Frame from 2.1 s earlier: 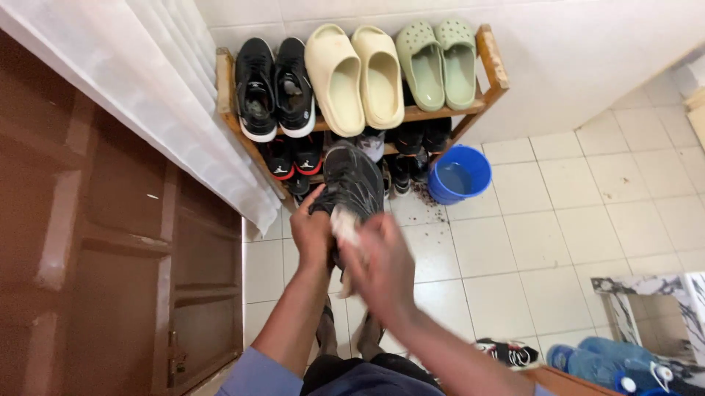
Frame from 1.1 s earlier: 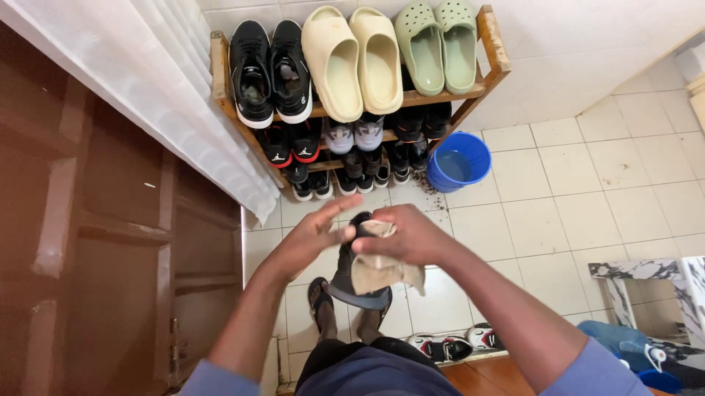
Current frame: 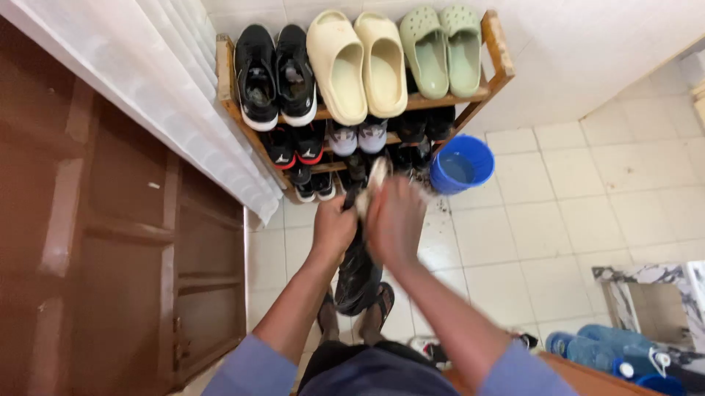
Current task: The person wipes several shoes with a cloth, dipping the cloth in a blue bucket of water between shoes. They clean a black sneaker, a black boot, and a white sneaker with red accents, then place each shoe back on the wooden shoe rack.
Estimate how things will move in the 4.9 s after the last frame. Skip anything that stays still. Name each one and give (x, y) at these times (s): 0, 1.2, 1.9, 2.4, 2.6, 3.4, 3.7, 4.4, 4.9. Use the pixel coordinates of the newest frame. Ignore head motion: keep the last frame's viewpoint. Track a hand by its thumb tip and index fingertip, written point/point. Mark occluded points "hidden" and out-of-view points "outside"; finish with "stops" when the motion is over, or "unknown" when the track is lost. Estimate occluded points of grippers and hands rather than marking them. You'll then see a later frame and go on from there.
black sneaker: (357, 264) (343, 234) (334, 244) (376, 228) (374, 229) (366, 268) (370, 265) (360, 258) (381, 241)
beige cloth: (376, 181) (381, 244) (420, 242) (410, 250) (409, 251) (375, 229) (386, 220) (399, 308) (414, 294)
left hand: (358, 205)/(362, 206) (335, 206)/(330, 213) (380, 272)/(370, 258) (380, 290)/(390, 248) (386, 263)/(344, 228) (359, 263)/(382, 244) (357, 262)/(382, 238) (347, 274)/(337, 257) (372, 251)/(360, 235)
right hand: (373, 192)/(380, 195) (374, 251)/(383, 242) (411, 231)/(421, 228) (402, 256)/(405, 244) (392, 261)/(401, 246) (393, 233)/(377, 227) (398, 227)/(386, 217) (381, 309)/(371, 277) (394, 278)/(398, 269)

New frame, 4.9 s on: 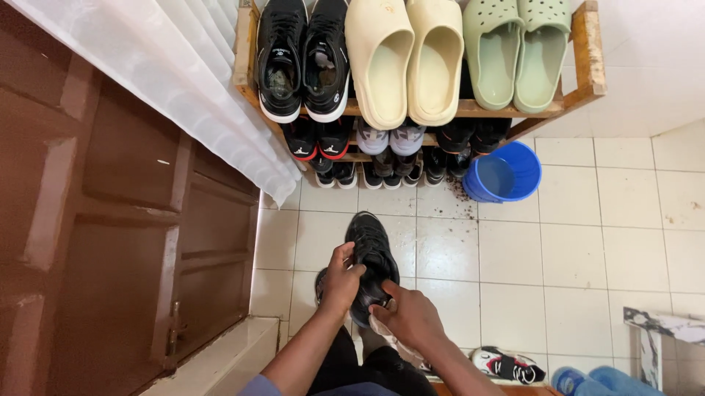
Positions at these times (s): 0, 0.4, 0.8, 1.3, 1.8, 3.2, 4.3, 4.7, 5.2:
black sneaker: (371, 264) (382, 217) (377, 190) (364, 168) hidden hidden hidden hidden hidden
beige cloth: (394, 335) (397, 275) (416, 231) (368, 208) (387, 166) hidden (403, 95) stops
white sneaker with red and black accents: outside outside outside hidden hidden (454, 391) (538, 284) (480, 222) (250, 176)
left hand: (361, 269)/(353, 245) (336, 234)/(334, 221) (337, 211)/(337, 199) (345, 209)/(346, 194) (379, 163)/(381, 128) (477, 348)/(477, 348) (502, 323)/(507, 278) (406, 269)/(423, 221) (231, 224)/(223, 185)
right hand: (375, 312)/(384, 300) (391, 259)/(397, 251) (380, 215)/(384, 210) (362, 183)/(367, 188) (395, 156)/(404, 135) outside (543, 328)/(533, 316) (467, 307)/(419, 314) (403, 131)/(414, 94)

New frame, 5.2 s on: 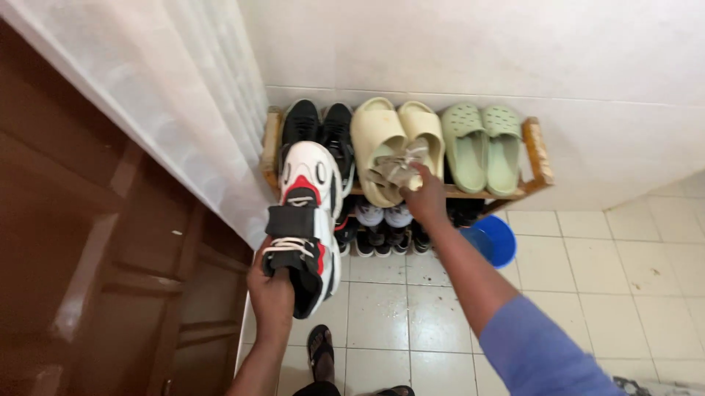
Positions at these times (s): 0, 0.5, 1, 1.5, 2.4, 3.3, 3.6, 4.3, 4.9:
beige cloth: (397, 168) (425, 170) (368, 268) (423, 262) (365, 324) (431, 247) (397, 247) (386, 302) (398, 268)
white sneaker with red and black accents: (303, 225) (303, 231) (356, 231) (341, 242) (355, 261) (372, 293) (352, 326) (404, 393) (357, 318)
left hand: (286, 264)/(280, 233) (288, 263)/(281, 236) (321, 256)/(330, 221) (310, 263)/(317, 253) (322, 287)/(333, 281) (349, 310)/(342, 290) (358, 336)/(372, 311) (396, 372)/(404, 365) (327, 324)/(346, 301)
right hand: (404, 192)/(411, 165) (428, 172)/(438, 173) (372, 276)/(355, 254) (446, 274)/(437, 243) (376, 368)/(377, 324) (445, 272)/(454, 246) (417, 275)/(420, 252) (369, 309)/(354, 301) (408, 286)/(403, 264)

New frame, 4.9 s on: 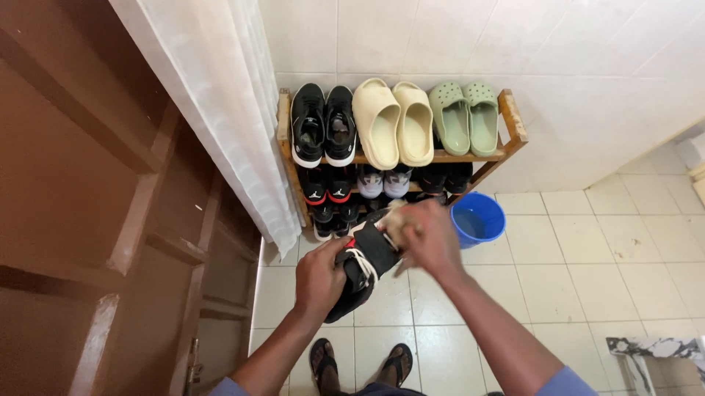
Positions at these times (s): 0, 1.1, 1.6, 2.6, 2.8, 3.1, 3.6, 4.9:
beige cloth: (397, 225) (367, 240) (371, 263) (374, 266) (406, 239) (421, 238) (399, 252) (366, 354)
white sneaker with red and black accents: (363, 255) (350, 236) (343, 240) (337, 248) (344, 255) (358, 251) (362, 239) (331, 280)
left hand: (339, 262)/(353, 242) (328, 262)/(332, 253) (337, 251)/(346, 253) (333, 260)/(343, 259) (326, 272)/(336, 264) (323, 274)/(334, 249) (329, 263)/(333, 238) (323, 293)/(322, 282)
right hand: (405, 229)/(399, 214) (379, 242)/(373, 230) (372, 273)/(378, 254) (375, 248)/(373, 234) (413, 230)/(417, 221) (430, 235)/(427, 212) (408, 250)/(402, 230) (339, 338)/(335, 301)

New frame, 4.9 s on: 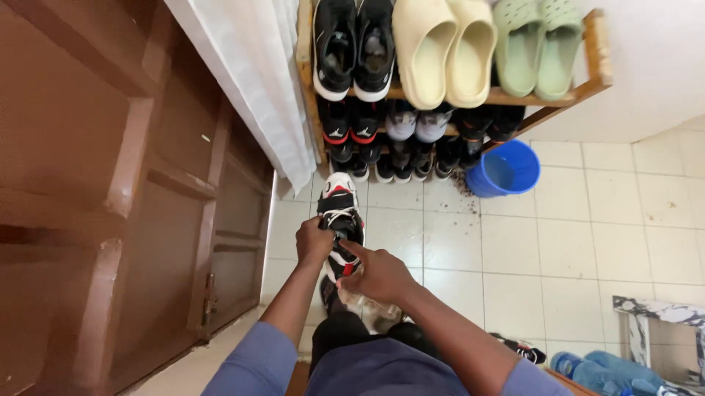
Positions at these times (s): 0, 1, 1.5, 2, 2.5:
beige cloth: (369, 305) (359, 250) (362, 261) (371, 253) (418, 261)
white sneaker with red and black accents: (340, 222) (348, 216) (356, 223) (357, 220) (362, 214)
left hand: (328, 233)/(327, 221) (348, 243)/(349, 238) (355, 251)/(354, 241) (358, 246)/(355, 235) (394, 240)/(396, 234)
right hand: (343, 285)/(343, 245) (354, 247)/(357, 248) (360, 255)/(360, 257) (366, 250)/(366, 241) (420, 250)/(424, 246)

